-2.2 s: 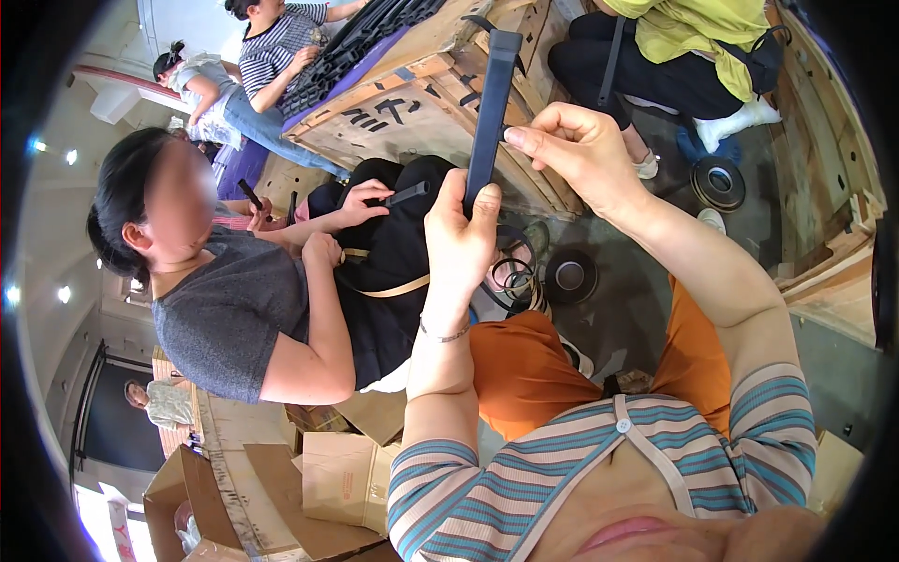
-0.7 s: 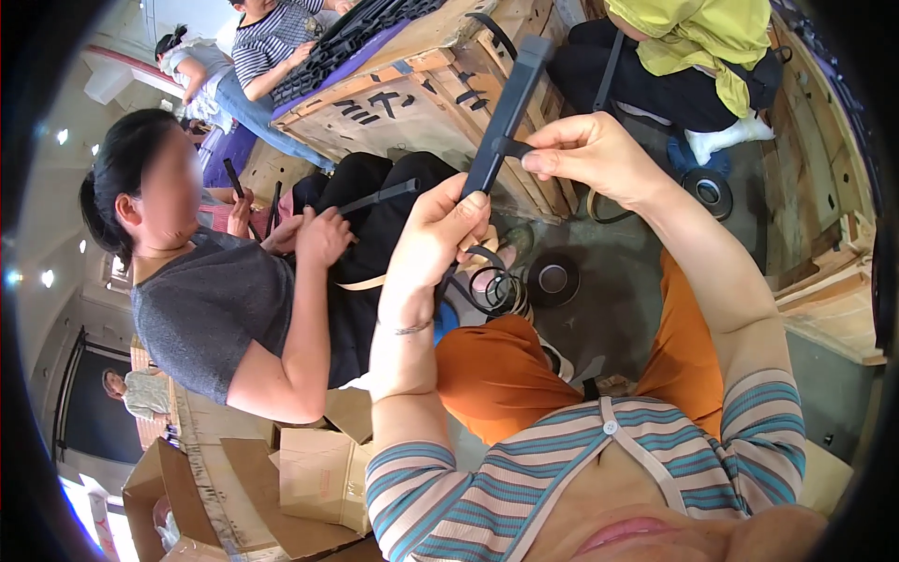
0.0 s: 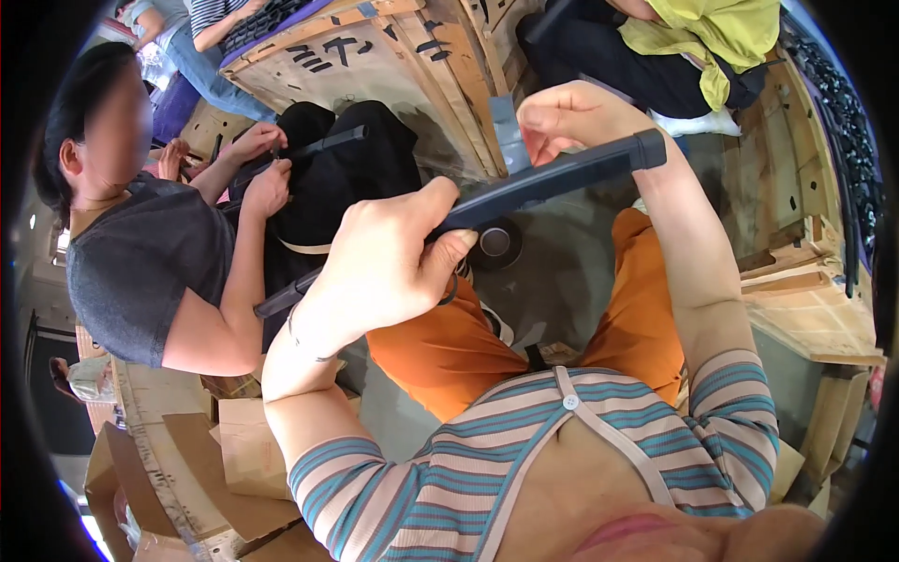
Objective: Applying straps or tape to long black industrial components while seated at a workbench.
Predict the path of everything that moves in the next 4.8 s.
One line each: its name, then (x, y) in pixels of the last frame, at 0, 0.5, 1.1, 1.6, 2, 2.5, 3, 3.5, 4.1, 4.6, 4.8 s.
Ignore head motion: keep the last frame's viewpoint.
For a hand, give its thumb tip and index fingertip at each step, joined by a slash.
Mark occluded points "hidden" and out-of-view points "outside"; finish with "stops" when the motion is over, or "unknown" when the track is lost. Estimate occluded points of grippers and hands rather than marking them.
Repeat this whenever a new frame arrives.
long black plastic bar: (457, 219) (478, 245) (466, 232) (438, 240) (455, 235) (448, 200) (474, 98) (471, 82) (482, 81) (511, 100) (510, 101)
black tape strip with tan backing: (508, 138) (523, 183) (441, 291) (427, 299) (441, 292) (455, 245) (541, 218) (506, 223) (511, 201) (515, 203) (521, 192)
left hand: (469, 241)/(443, 234) (486, 254)/(468, 243) (482, 233)/(461, 260) (465, 225)/(445, 258) (482, 218)/(463, 250) (485, 149)/(480, 179) (470, 48)/(502, 71) (432, 32)/(465, 37) (473, 94)/(474, 92) (485, 99)/(487, 97) (493, 95)/(489, 96)
right hand: (525, 117)/(510, 125) (516, 159)/(520, 168) (541, 198)/(528, 189) (557, 220)/(539, 211) (528, 207)/(508, 174) (526, 174)/(527, 140) (558, 122)/(549, 95) (487, 162)/(500, 150) (497, 151)/(515, 147) (504, 144)/(521, 136) (505, 144)/(525, 138)

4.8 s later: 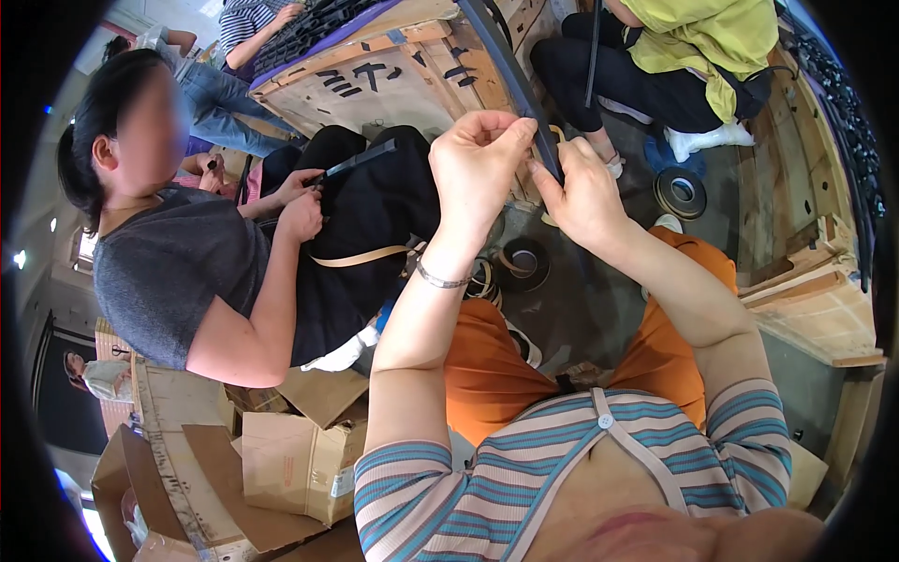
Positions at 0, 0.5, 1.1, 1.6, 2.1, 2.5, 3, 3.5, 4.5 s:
long black plastic bar: (538, 126) (537, 132) (583, 112) (549, 132) (651, 200) (624, 177) (505, 135) (485, 121) (490, 139)
black tape strip with tan backing: (551, 214) (536, 257) (535, 248) (609, 205) (567, 180) (551, 151) (588, 213) (597, 205) (587, 215)
left hand: (523, 121)/(519, 123) (517, 131)/(518, 137) (532, 141)/(542, 130) (551, 152)/(562, 163) (601, 208)/(643, 280) (614, 204)/(627, 224) (532, 139)/(514, 129) (501, 135)/(485, 128) (500, 149)/(487, 137)
right hand: (535, 168)/(553, 162) (541, 174)/(564, 170) (563, 152)/(555, 158) (590, 165)/(590, 168) (644, 202)/(600, 200) (624, 154)/(606, 164) (610, 115)/(604, 133) (595, 115)/(596, 133) (564, 141)/(564, 144)

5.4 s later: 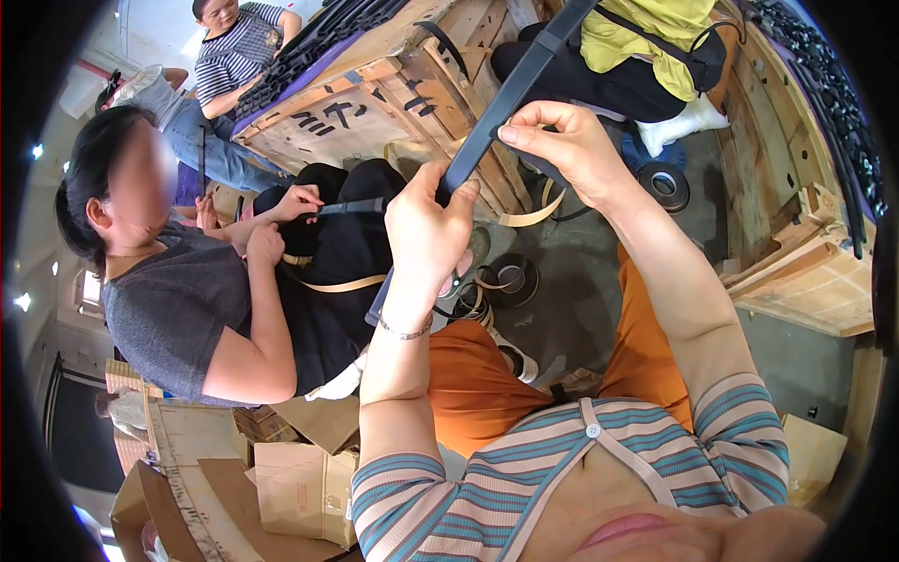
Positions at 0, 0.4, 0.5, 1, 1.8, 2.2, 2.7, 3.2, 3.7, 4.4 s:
long black plastic bar: (459, 171) (460, 169) (463, 170) (469, 168) (509, 211) (521, 271) (518, 269) (542, 280) (549, 289) (464, 182)
black tape strip with tan backing: (541, 208) (542, 207) (544, 208) (564, 211) (554, 215) (567, 224) (528, 163) (520, 187) (528, 231) (544, 235)
left hand: (467, 183)/(457, 173) (468, 183)/(458, 174) (472, 185)/(459, 174) (469, 181)/(482, 194) (491, 238)/(504, 258) (500, 291)/(493, 266) (498, 290)/(492, 265) (510, 300)/(510, 311) (516, 306)/(514, 328) (464, 203)/(450, 198)
right hand: (506, 134)/(506, 138) (503, 133)/(506, 138) (504, 132)/(507, 138) (525, 157)/(527, 152) (527, 162)/(524, 156) (539, 169)/(533, 176) (549, 203)/(546, 202) (555, 254)/(557, 243) (580, 297)/(576, 287) (511, 166)/(502, 167)

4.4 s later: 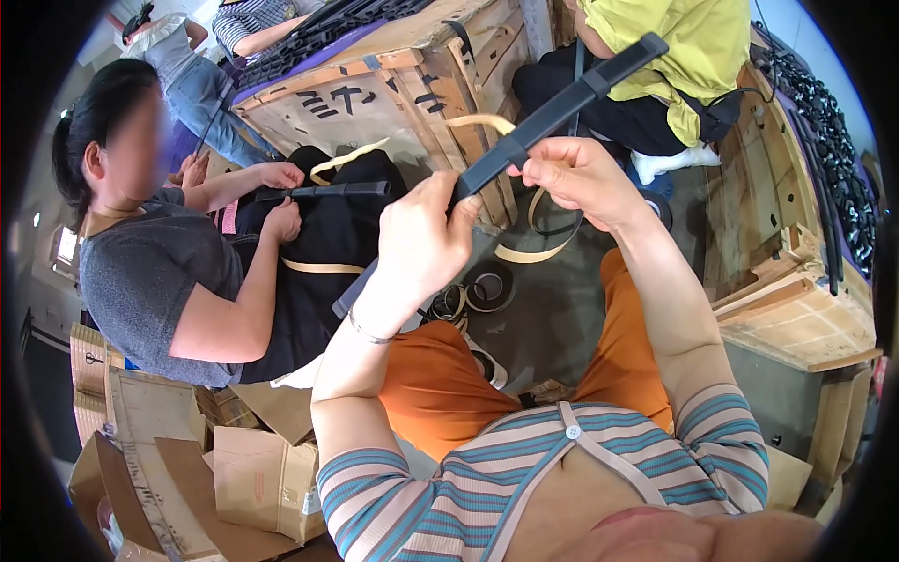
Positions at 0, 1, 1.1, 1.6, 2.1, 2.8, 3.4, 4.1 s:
long black plastic bar: (475, 178) (520, 154) (505, 147) (421, 140) (424, 131) (426, 115) (418, 111) (418, 119)
black tape strip with tan backing: (545, 239) (552, 214) (550, 227) (509, 255) (525, 232) (528, 148) (508, 142) (511, 139)
left hand: (472, 199)/(459, 193) (517, 156)/(537, 172) (503, 145)/(519, 157) (430, 128)/(427, 131) (432, 119)/(425, 125) (426, 103)/(438, 98) (435, 101)/(425, 105) (426, 103)/(420, 109)
right hand: (524, 170)/(513, 170) (549, 117)/(525, 128) (532, 143)/(519, 154) (481, 205)/(476, 195) (482, 192)/(479, 180) (500, 189)/(499, 172) (494, 184)/(497, 167) (490, 184)/(492, 174)

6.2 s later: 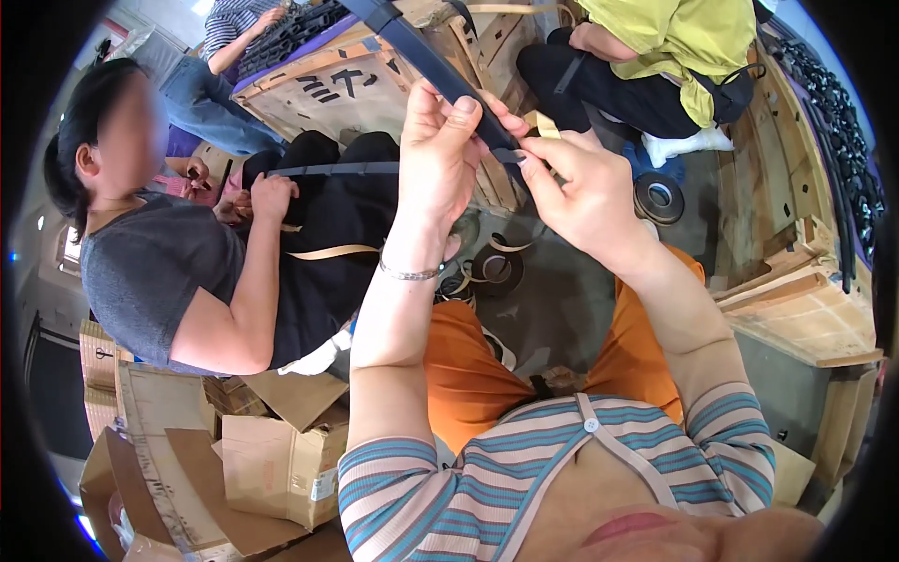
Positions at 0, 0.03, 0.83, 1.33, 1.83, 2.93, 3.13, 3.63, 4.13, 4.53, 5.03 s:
long black plastic bar: (461, 96) (461, 97) (464, 113) (477, 143) (587, 126) (573, 217) (525, 192) (466, 132) (440, 156) (468, 189) (474, 170)
black tape strip with tan backing: (545, 129) (545, 131) (544, 209) (565, 187) (571, 171) (545, 139) (576, 219) (550, 111) (513, 154) (533, 242) (537, 219)
left hand: (465, 94)/(467, 84) (468, 94)/(468, 84) (449, 110)/(469, 92) (458, 135)/(491, 118) (504, 174)/(520, 187) (560, 264)/(555, 245) (542, 230)/(529, 215) (482, 150)/(491, 165) (474, 174)/(470, 188) (498, 207)/(490, 212) (468, 179)/(491, 203)
right hand: (525, 159)/(534, 151) (526, 159)/(535, 154) (544, 137)/(535, 145) (572, 93)/(539, 117) (587, 78)/(576, 96) (552, 144)/(539, 129) (567, 138)/(550, 111) (563, 148)/(575, 128) (534, 189)/(545, 162) (514, 199)/(509, 201) (537, 169)/(548, 170)

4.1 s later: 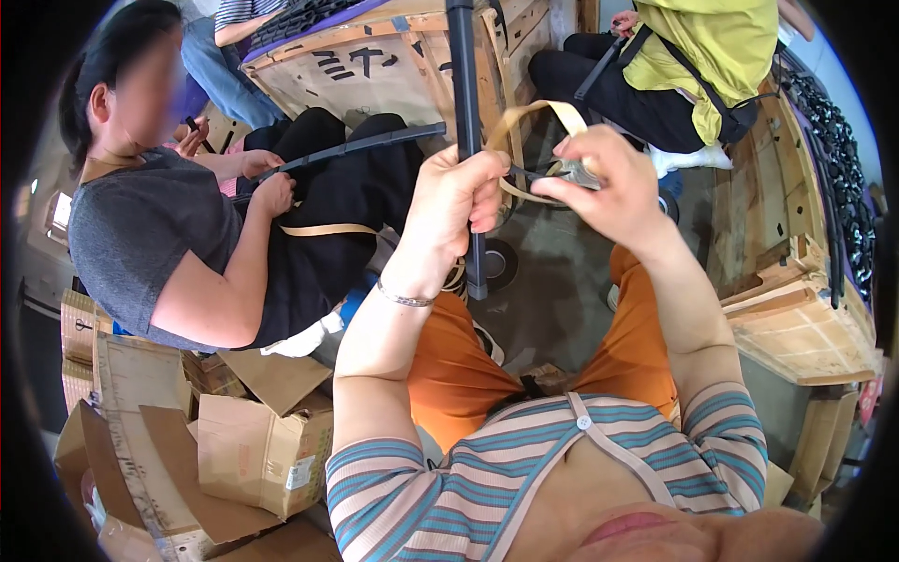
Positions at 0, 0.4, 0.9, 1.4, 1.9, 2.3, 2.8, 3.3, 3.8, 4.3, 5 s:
long black plastic bar: (469, 133) (493, 170) (501, 151) (514, 156) (508, 166) (510, 160) (515, 153) (544, 197) (535, 230) (525, 193) (540, 207)
black tape strip with tan backing: (541, 140) (552, 228) (560, 205) (566, 206) (558, 213) (557, 206) (579, 218) (563, 215) (566, 245) (543, 248) (552, 251)
left hand: (501, 155)/(496, 168) (521, 190)/(513, 194) (495, 159)/(512, 186) (509, 164)/(516, 195) (483, 150)/(513, 191) (484, 149)/(512, 190) (490, 158)/(508, 198) (515, 202)/(516, 252) (520, 238)/(497, 250) (508, 203)/(493, 226) (518, 214)/(503, 246)
right hand: (555, 178)/(571, 152) (539, 183)/(531, 187) (566, 156)/(574, 159) (556, 138)/(567, 146) (548, 142)/(557, 150) (544, 136)/(551, 145) (566, 161)/(561, 145) (557, 169)/(556, 159) (561, 218)/(553, 200) (549, 196)/(535, 188) (571, 215)/(537, 165)

